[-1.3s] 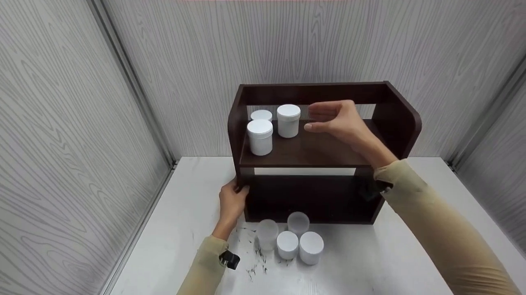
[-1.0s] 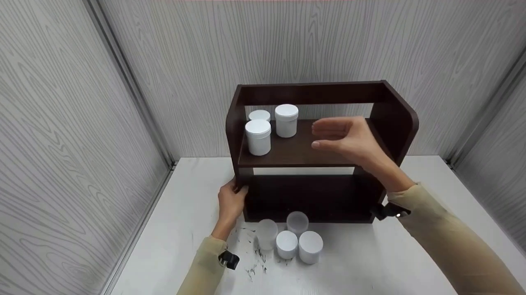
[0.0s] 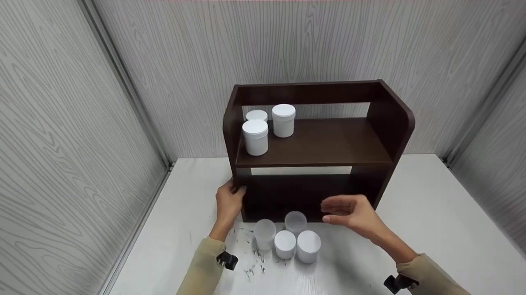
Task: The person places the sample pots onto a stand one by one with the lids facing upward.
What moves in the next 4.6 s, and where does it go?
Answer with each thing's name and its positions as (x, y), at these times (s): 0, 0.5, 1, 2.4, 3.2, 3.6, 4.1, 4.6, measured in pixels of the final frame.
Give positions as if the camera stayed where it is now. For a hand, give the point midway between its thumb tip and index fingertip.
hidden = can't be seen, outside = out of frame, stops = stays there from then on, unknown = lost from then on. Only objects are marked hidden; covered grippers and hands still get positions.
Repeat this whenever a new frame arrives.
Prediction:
white plastic sample pot: (308, 247) (308, 247) (309, 246) (317, 244) (321, 242) stops
right hand: (319, 207) (316, 228) (311, 234) (314, 235) (318, 233) stops

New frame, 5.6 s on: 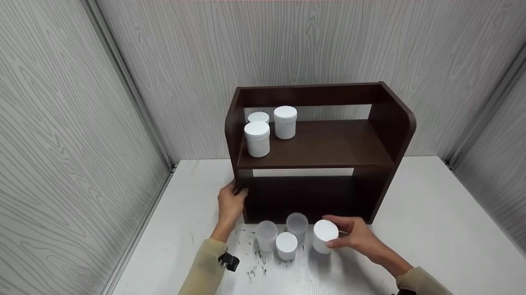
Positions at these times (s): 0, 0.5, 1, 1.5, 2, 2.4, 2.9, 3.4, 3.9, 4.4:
white plastic sample pot: (325, 236) (327, 228) (327, 221) (327, 203) (328, 182) (327, 167) (325, 148) (320, 136) (317, 130) (316, 124)
right hand: (321, 226) (323, 218) (324, 211) (324, 193) (324, 172) (324, 155) (321, 137) (316, 123) (313, 116) (312, 110)

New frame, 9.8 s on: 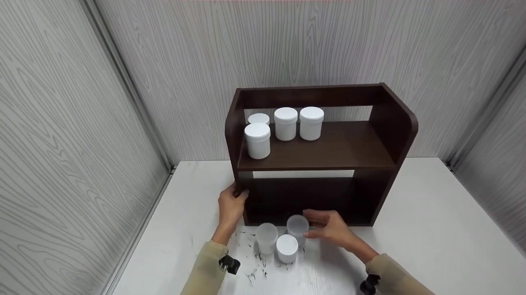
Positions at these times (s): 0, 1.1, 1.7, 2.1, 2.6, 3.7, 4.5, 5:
translucent plastic sample pot: (298, 229) (299, 230) (301, 230) (301, 230) (304, 231) (316, 231) (321, 228) (324, 221)
right hand: (300, 218) (296, 221) (297, 222) (298, 221) (301, 221) (312, 223) (317, 218) (320, 211)

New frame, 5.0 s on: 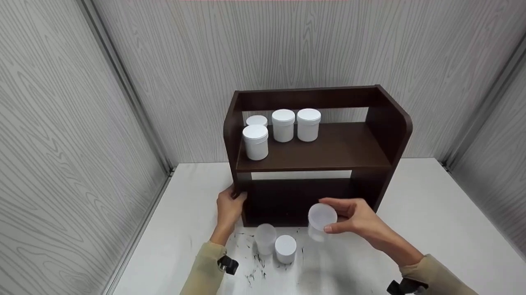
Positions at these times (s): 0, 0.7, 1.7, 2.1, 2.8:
translucent plastic sample pot: (321, 221) (330, 200) (338, 160) (340, 147) (339, 129)
right hand: (318, 212) (328, 188) (335, 148) (337, 134) (336, 116)

